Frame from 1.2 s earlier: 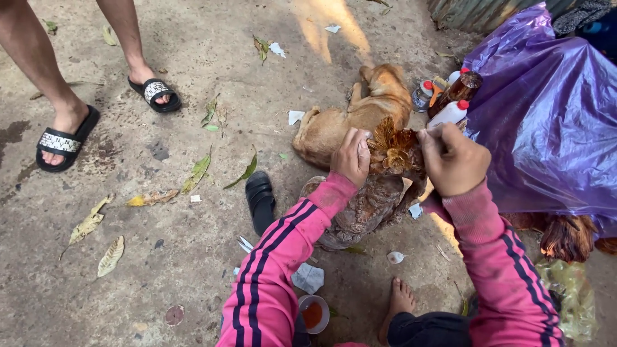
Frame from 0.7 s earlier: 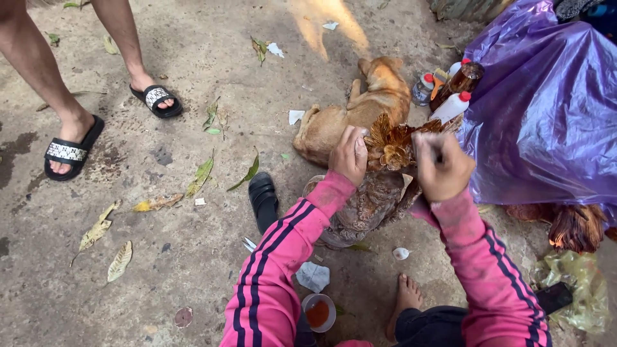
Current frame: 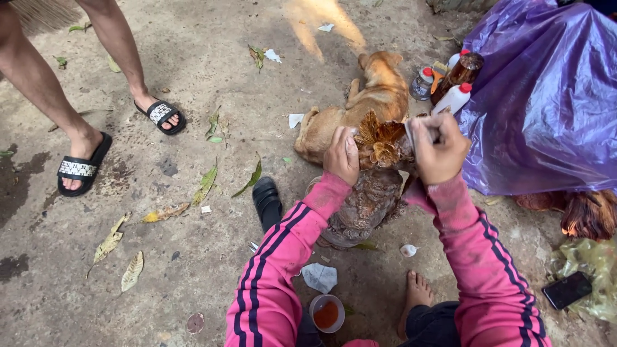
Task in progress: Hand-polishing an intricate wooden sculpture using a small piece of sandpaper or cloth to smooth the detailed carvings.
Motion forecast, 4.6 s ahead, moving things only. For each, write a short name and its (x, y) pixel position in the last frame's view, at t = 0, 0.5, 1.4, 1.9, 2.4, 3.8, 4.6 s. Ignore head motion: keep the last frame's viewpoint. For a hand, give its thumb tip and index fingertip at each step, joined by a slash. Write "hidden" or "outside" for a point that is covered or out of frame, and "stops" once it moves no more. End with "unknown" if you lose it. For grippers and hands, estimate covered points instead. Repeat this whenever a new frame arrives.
small piece of sandpaper: (410, 135) (406, 141) (418, 156) (409, 143) (405, 156) (402, 156) (347, 153)
carved wooden flower sculpture: (371, 183) (372, 184) (378, 182) (376, 183) (377, 183) (375, 183) (397, 179)
left hand: (350, 142)/(359, 135) (349, 141)/(355, 136) (343, 142)/(352, 133) (344, 139)/(352, 132) (344, 139)/(354, 134) (344, 137)/(353, 133) (371, 166)/(368, 161)
right hand: (415, 119)/(418, 123) (412, 133)/(414, 139) (416, 144)/(419, 141) (415, 128)/(416, 131) (406, 144)/(411, 150) (400, 149)/(407, 158) (410, 165)/(416, 161)

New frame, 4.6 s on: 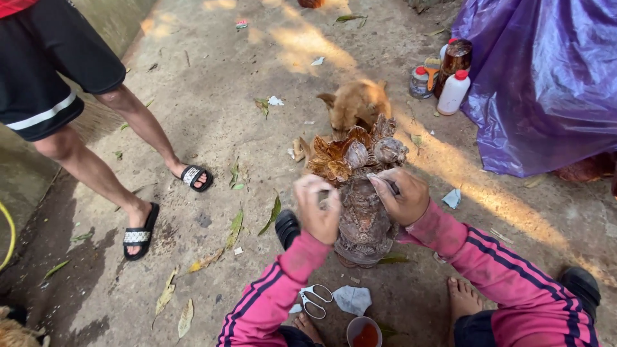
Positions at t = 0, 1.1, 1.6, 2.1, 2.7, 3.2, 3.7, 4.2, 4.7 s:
small piece of sandpaper: (310, 183) (341, 154) (349, 157) (351, 150) (356, 155) (350, 155) (334, 156) (340, 174) (337, 175)
carved wooden flower sculpture: (363, 196) (378, 189) (379, 187) (378, 189) (381, 187) (382, 186) (378, 187) (373, 188) (369, 191)
left hand: (335, 189)/(331, 186) (341, 160)/(346, 156) (343, 162)/(349, 156) (342, 153)/(348, 147) (346, 162)/(353, 153) (342, 160)/(349, 153) (329, 159)/(333, 154) (344, 172)/(341, 173) (343, 171)/(340, 172)
right hand: (372, 180)/(377, 175) (377, 148)/(378, 143) (381, 146)/(382, 144) (380, 147)/(380, 145) (381, 147)/(381, 145) (381, 145)/(381, 143) (381, 146)/(381, 144) (380, 148)/(380, 147) (377, 149)/(378, 149)

